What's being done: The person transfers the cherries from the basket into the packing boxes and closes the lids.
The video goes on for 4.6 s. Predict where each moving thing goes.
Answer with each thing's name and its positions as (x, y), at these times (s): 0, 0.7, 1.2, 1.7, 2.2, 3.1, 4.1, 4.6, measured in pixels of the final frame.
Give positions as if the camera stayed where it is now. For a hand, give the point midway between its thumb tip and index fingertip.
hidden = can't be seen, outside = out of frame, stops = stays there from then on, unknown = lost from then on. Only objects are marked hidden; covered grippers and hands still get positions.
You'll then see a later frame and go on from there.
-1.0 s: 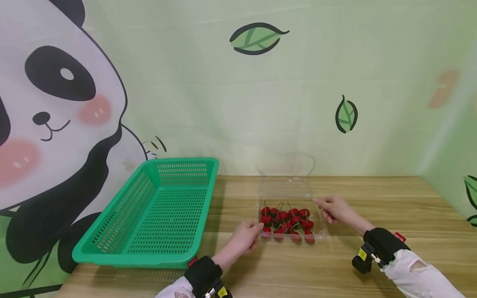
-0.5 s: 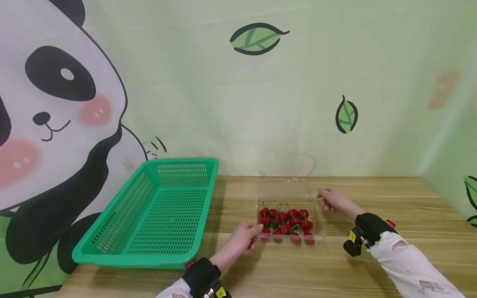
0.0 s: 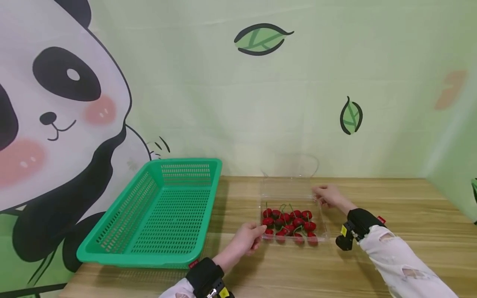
right hand: (306, 188) (310, 170) (316, 189) (316, 203) (315, 209) (314, 211) (314, 223) unknown

